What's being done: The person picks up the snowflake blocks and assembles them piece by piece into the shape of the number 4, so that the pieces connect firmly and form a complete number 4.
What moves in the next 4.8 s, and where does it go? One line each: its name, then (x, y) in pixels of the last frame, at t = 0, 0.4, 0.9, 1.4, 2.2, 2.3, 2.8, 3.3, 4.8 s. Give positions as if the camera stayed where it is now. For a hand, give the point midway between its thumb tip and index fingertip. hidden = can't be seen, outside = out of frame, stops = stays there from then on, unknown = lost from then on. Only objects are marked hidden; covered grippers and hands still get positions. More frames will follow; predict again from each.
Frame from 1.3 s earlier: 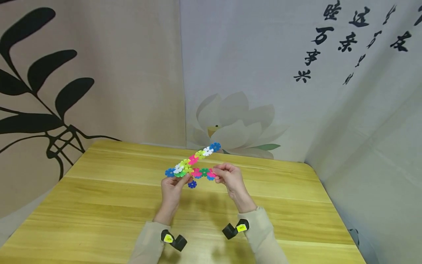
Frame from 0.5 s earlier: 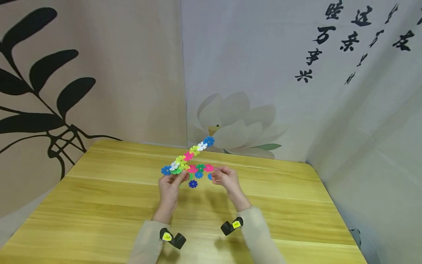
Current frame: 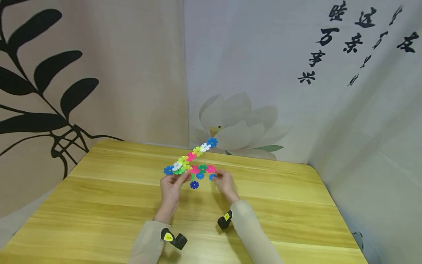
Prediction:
blue snowflake block: (212, 177) (213, 177) (215, 180) (218, 171) (222, 170) (222, 170) (222, 172) (215, 160) (218, 166)
right hand: (209, 175) (208, 177) (212, 178) (217, 169) (221, 168) (221, 168) (219, 170) (215, 160) (207, 167)

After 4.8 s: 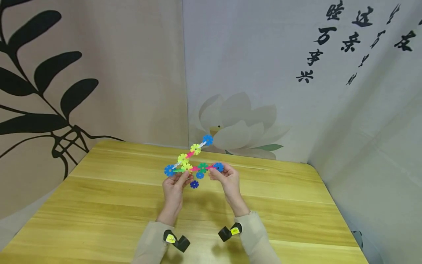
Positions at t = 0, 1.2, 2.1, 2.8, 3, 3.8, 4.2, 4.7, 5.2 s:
multicolored snowflake block assembly: (189, 163) (184, 169) (173, 167) (175, 167) (175, 168) (179, 170) stops
blue snowflake block: (219, 167) (210, 172) (198, 165) (200, 164) (200, 165) (205, 167) stops
dark blue snowflake block: (194, 184) (194, 184) (193, 183) (196, 187) (195, 183) (194, 176) stops
right hand: (207, 167) (200, 172) (190, 183) (193, 184) (193, 182) stops

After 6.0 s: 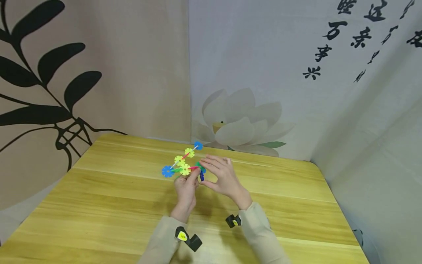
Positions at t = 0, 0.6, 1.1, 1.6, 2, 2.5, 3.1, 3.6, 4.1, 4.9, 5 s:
multicolored snowflake block assembly: (188, 164) (189, 167) (189, 167) (180, 166) (178, 165) (177, 165) (177, 166) (177, 166) stops
dark blue snowflake block: (202, 176) (203, 179) (204, 178) (194, 173) (192, 170) stops
blue snowflake block: (202, 170) (202, 170) (202, 170) (202, 170) (202, 170) (202, 170) (204, 177) (202, 176) (198, 178) stops
left hand: (195, 169) (197, 174) (197, 174) (186, 171) (185, 167) (184, 166) (183, 167) (184, 166) (185, 166) stops
right hand: (196, 173) (197, 178) (198, 176) (203, 167) (204, 168) (197, 171) (203, 175) (201, 176) (198, 179) (194, 178) (194, 178)

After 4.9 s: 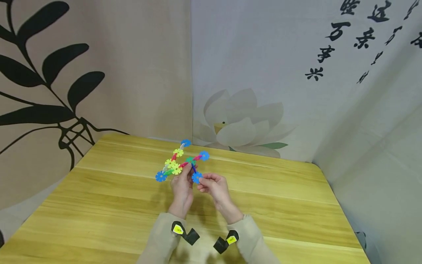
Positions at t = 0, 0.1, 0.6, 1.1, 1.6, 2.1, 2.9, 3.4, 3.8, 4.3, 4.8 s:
multicolored snowflake block assembly: (180, 163) (180, 163) (181, 163) (180, 163) (183, 162) (175, 158) (177, 158) (177, 159) (179, 159) (187, 158) (190, 157)
blue snowflake block: (204, 155) (204, 156) (205, 156) (205, 155) (208, 156) (202, 156) (204, 157) (204, 158) (206, 159) (212, 162) hidden
green snowflake block: (196, 172) (196, 172) (196, 172) (196, 172) (196, 172) (196, 172) (201, 171) (204, 170) (219, 158) (205, 154) (203, 156)
right hand: (195, 178) (195, 178) (196, 178) (196, 177) (197, 178) (200, 175) (195, 173) (203, 168) (216, 157) (203, 149) (199, 149)

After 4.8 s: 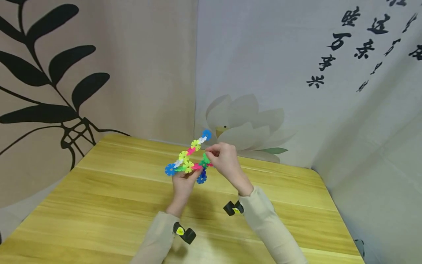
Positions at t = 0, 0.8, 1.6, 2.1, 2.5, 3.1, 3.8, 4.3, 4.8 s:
multicolored snowflake block assembly: (193, 160) (192, 159) (182, 157) (177, 156) (178, 157) (179, 156) (183, 157) (191, 158) (194, 160)
blue snowflake block: hidden hidden (209, 161) (203, 160) (205, 160) (205, 160) (209, 161) (215, 165) (220, 169)
dark blue snowflake block: (204, 172) (203, 172) (194, 169) (188, 169) (189, 169) (190, 168) (193, 170) (200, 173) (203, 174)
blue snowflake block: (202, 178) (201, 178) (192, 176) (187, 176) (188, 177) (189, 176) (191, 177) (198, 179) (200, 182)
green snowflake block: (206, 158) (204, 157) (194, 154) (189, 153) (190, 153) (191, 152) (195, 154) (202, 157) (206, 160)
green snowflake block: (184, 183) (184, 183) (184, 183) (184, 183) (183, 182) (183, 181) (198, 166) (214, 150) (211, 151)
left hand: (195, 166) (196, 165) (187, 163) (182, 164) (183, 164) (183, 163) (187, 164) (194, 167) (198, 168)
right hand: (202, 152) (200, 158) (208, 149) (186, 174) (177, 179) (179, 178) (209, 158) (215, 147) (210, 147)

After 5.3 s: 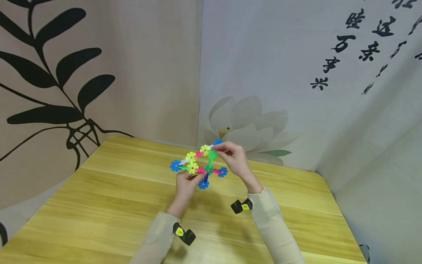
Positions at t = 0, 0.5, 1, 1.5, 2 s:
multicolored snowflake block assembly: (198, 163) (197, 165) (200, 162) (201, 164) (209, 167)
blue snowflake block: (223, 172) (221, 177) (225, 173) (227, 172) (233, 174)
dark blue snowflake block: (206, 177) (205, 180) (208, 177) (211, 179) (219, 180)
blue snowflake block: (204, 184) (202, 187) (206, 185) (210, 187) (218, 189)
green snowflake block: (210, 163) (209, 167) (212, 163) (214, 164) (220, 167)
green snowflake block: (212, 155) (210, 159) (214, 154) (214, 156) (221, 159)
right hand: (211, 151) (209, 156) (218, 156) (211, 171) (218, 173)

